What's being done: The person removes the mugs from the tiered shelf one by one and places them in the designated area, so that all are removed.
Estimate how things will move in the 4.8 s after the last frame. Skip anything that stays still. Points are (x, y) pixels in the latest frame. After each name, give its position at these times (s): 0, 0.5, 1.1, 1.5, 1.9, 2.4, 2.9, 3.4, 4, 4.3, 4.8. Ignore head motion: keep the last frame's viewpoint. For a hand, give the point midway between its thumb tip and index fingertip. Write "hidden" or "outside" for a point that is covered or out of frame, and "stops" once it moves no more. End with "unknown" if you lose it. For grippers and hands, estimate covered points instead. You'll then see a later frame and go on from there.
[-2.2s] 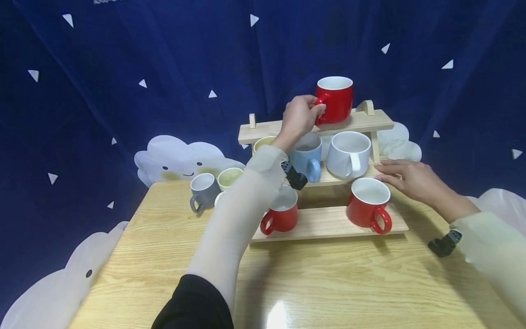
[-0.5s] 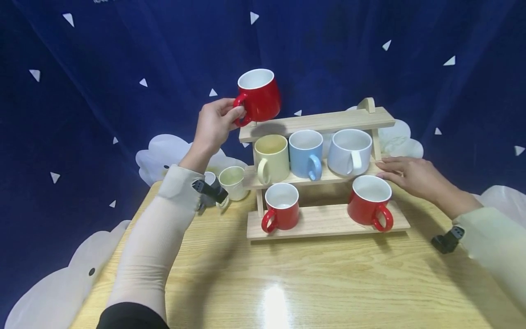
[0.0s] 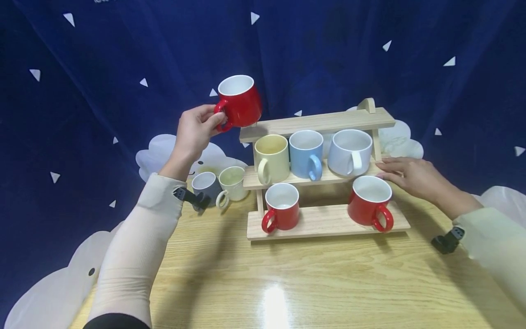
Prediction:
red mug: (239, 101) (222, 110) (206, 119) (192, 133) (178, 144) (168, 158) (163, 174) (166, 185) (171, 193) (173, 194) (176, 196)
left hand: (228, 113) (212, 121) (196, 131) (185, 144) (172, 154) (162, 169) (158, 185) (160, 196) (166, 203) (170, 205) (173, 207)

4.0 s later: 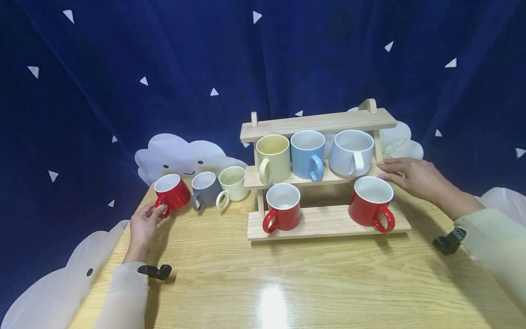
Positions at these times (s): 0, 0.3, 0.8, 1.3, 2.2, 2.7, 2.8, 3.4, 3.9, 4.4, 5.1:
left hand: (166, 203) (169, 205) (172, 207) (173, 208) (164, 202) (180, 182) (185, 180) (211, 173) (233, 169) (254, 172) (264, 173)

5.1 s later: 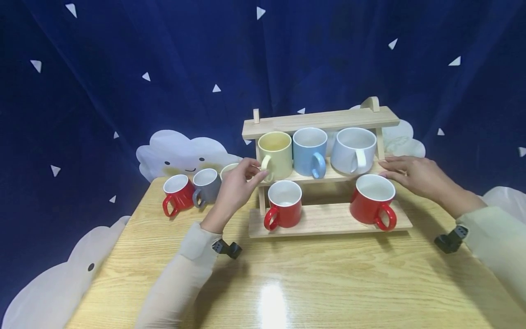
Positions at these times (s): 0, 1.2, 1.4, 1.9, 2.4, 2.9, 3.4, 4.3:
yellow mug: (275, 155) (273, 158) (273, 158) (273, 157) (268, 154) (252, 158) (229, 159) (193, 161)
left hand: (266, 170) (260, 171) (262, 169) (262, 168) (255, 164) (239, 167) (215, 168) (179, 171)

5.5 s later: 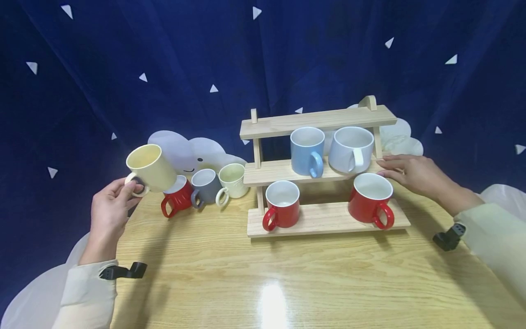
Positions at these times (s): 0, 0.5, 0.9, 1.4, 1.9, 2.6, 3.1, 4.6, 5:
yellow mug: (151, 168) (143, 172) (136, 178) (133, 182) (134, 189) (144, 194) (149, 194) stops
left hand: (140, 181) (132, 185) (126, 189) (125, 193) (127, 199) (134, 204) (142, 205) (141, 206) (137, 195)

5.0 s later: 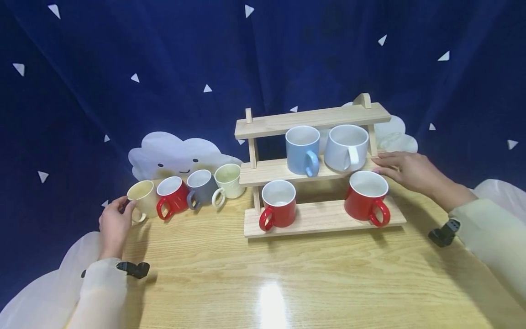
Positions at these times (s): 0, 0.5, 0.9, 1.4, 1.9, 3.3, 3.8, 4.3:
left hand: (132, 198) (148, 182) (172, 176) (200, 174) (225, 172) (291, 168) (304, 166) (313, 165)

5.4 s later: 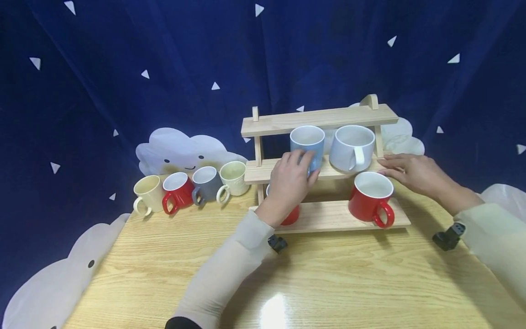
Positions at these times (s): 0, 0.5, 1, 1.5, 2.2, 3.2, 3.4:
light blue mug: (307, 149) (305, 150) (303, 152) (301, 152) (296, 155) (260, 156) (250, 159)
left hand: (318, 161) (305, 164) (292, 162) (291, 165) (281, 163) (245, 166) (236, 170)

